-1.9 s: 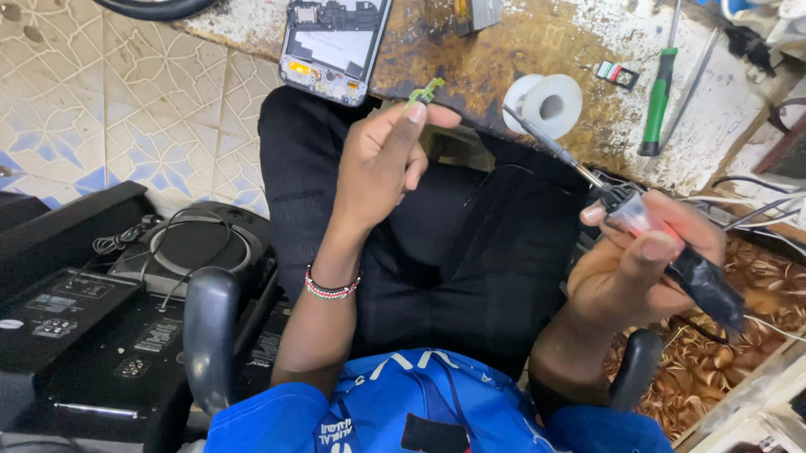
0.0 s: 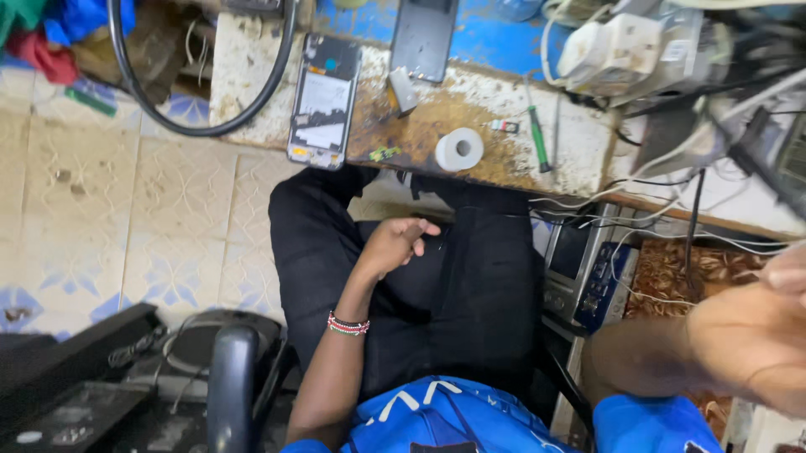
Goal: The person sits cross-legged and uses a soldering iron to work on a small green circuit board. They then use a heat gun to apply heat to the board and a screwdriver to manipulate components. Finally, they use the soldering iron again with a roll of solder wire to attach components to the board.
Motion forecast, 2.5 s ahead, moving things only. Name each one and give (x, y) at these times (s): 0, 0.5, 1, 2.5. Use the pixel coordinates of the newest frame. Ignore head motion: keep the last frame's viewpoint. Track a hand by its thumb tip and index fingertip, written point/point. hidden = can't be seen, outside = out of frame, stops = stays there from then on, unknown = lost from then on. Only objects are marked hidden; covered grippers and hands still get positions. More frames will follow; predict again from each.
small green circuit board: (384, 154) (384, 154) (384, 154) (409, 182)
left hand: (424, 227)/(439, 239) (424, 215)/(429, 218) stops

